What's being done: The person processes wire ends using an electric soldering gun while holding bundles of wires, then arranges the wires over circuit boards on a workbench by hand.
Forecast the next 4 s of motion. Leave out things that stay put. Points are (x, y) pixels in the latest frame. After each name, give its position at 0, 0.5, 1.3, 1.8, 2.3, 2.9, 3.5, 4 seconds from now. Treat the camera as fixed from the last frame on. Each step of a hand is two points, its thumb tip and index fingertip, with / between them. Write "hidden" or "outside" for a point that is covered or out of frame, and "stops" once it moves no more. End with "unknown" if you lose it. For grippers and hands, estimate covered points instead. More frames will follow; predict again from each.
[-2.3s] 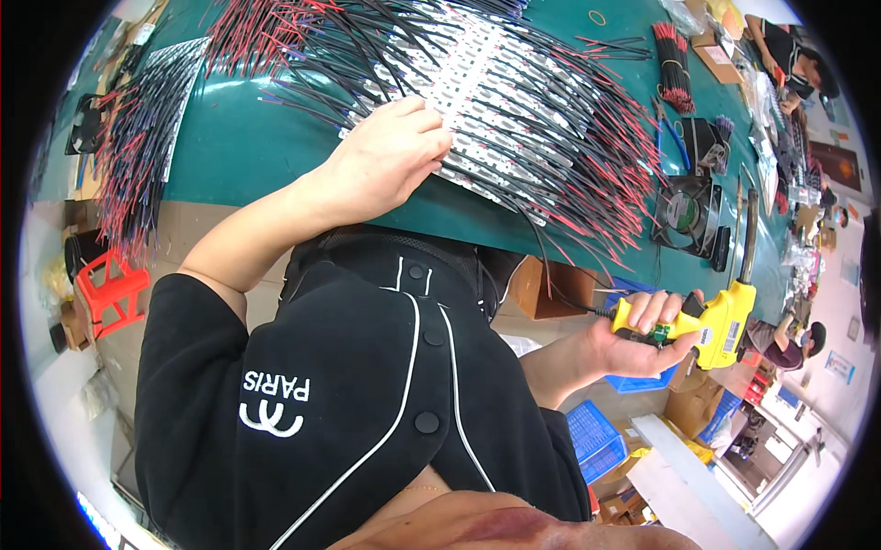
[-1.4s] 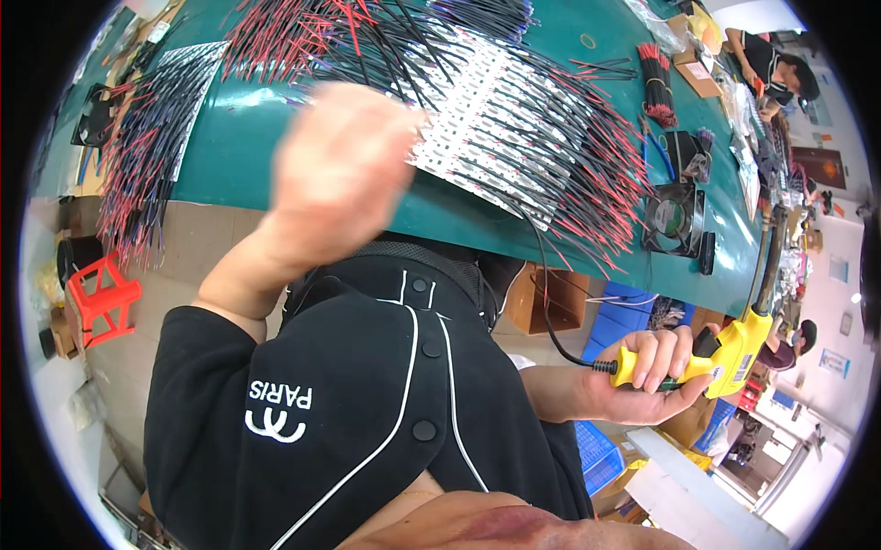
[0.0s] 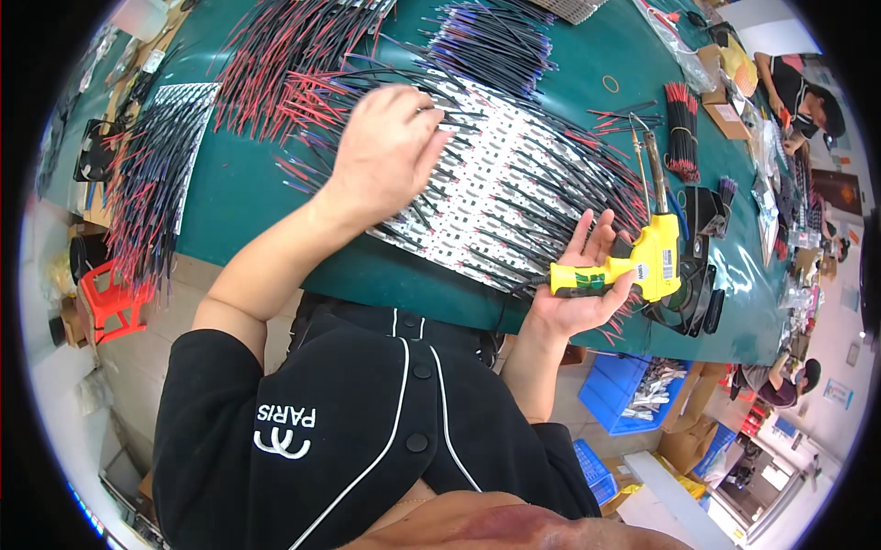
left hand: (445, 138)/(444, 102) (490, 87)/(490, 81) (449, 74)/(446, 63) (338, 25)/(337, 16) (431, 148)/(445, 78) unknown

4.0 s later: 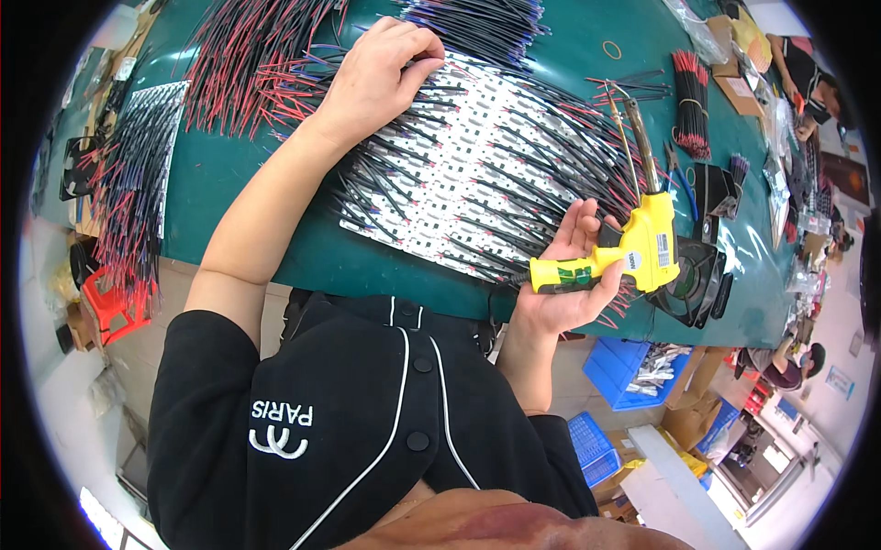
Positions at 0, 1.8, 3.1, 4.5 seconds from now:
yellow soldering gun: (650, 242) hidden (622, 222) (589, 195)
short black lead wire: (396, 52) (419, 99) (415, 60) (417, 55)
left hand: (436, 59)/(433, 52) (447, 103)/(448, 92) (450, 68)/(448, 60) (450, 53)/(449, 48)

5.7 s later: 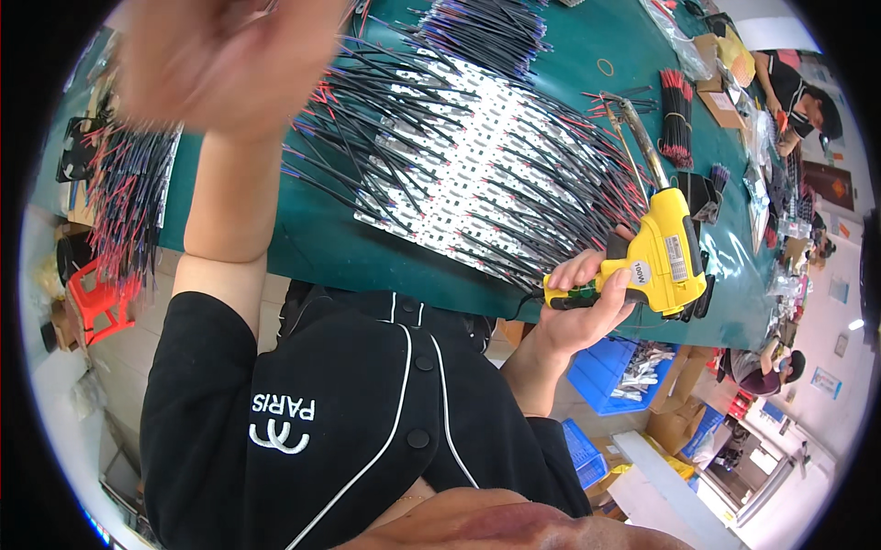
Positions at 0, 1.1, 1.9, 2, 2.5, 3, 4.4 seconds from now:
yellow soldering gun: (665, 252) (640, 221) (640, 221) (640, 220) (717, 233) (675, 172) (607, 184)
short black lead wire: hidden (441, 60) (455, 62) (468, 61) (464, 65) (443, 65) (455, 77)
right hand: (629, 269)/(624, 230) (604, 245)/(595, 208) (603, 245)/(594, 209) (604, 245)/(595, 207) (695, 265)/(671, 214) (653, 203)/(626, 169) (575, 220)/(576, 207)

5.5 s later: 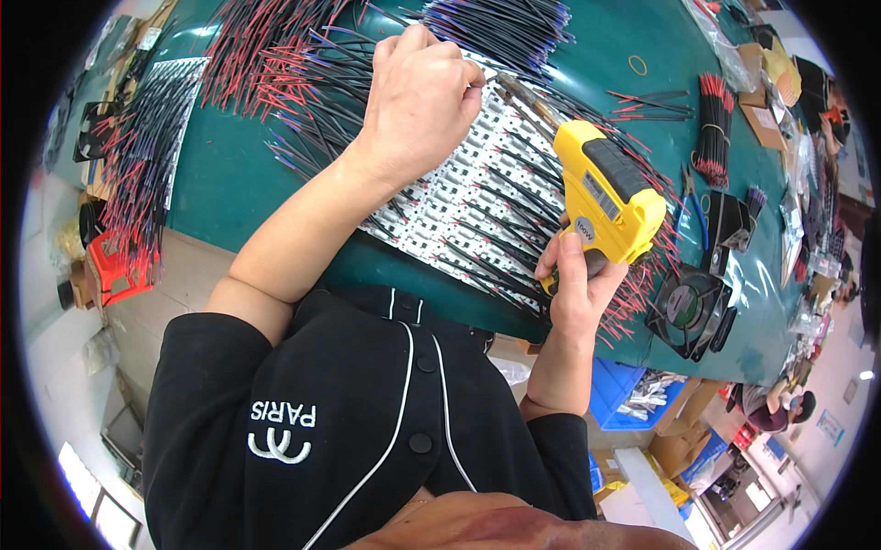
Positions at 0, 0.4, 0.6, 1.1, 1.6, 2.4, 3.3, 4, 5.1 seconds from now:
yellow soldering gun: (603, 192) (621, 200) (629, 200) (625, 194) (616, 189) (617, 189) (604, 189) (640, 218) (698, 319)
left hand: (473, 88)/(473, 81) (474, 88)/(475, 81) (474, 88)/(474, 81) (475, 76)/(473, 69) (474, 75)/(471, 69) (463, 75)/(461, 71) (465, 77)/(462, 72) (462, 75)/(461, 72) (550, 73)/(552, 65)
right hand: (562, 235)/(575, 211) (572, 240)/(594, 201) (587, 240)/(607, 198) (584, 232)/(590, 198) (577, 228)/(577, 213) (580, 226)/(576, 215) (555, 232)/(569, 209) (598, 251)/(613, 209) (655, 336)/(663, 286)

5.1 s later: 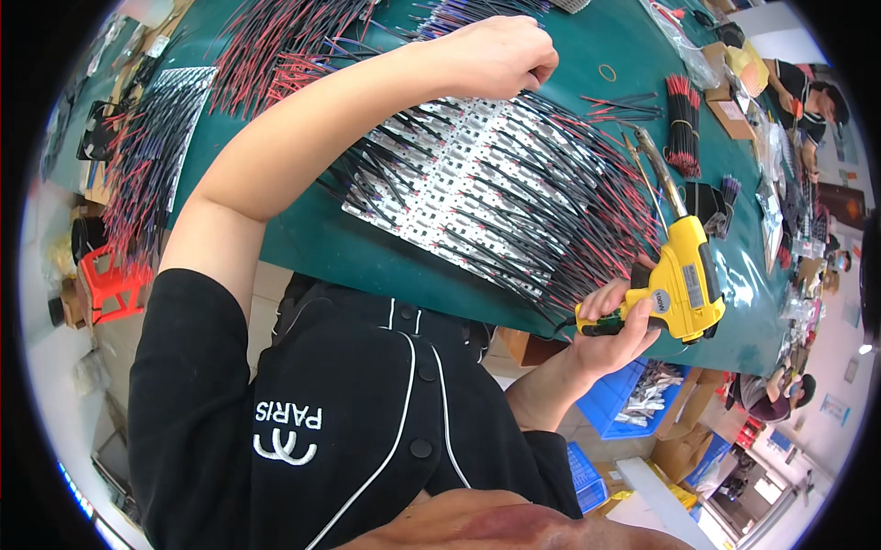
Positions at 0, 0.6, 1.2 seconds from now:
yellow soldering gun: (684, 280) (685, 282) (699, 301)
left hand: (530, 80)/(531, 73) (404, 60)/(411, 54) (402, 41)/(434, 18)
right hand: (646, 299)/(647, 258) (649, 303)/(651, 261) (674, 323)/(666, 277)

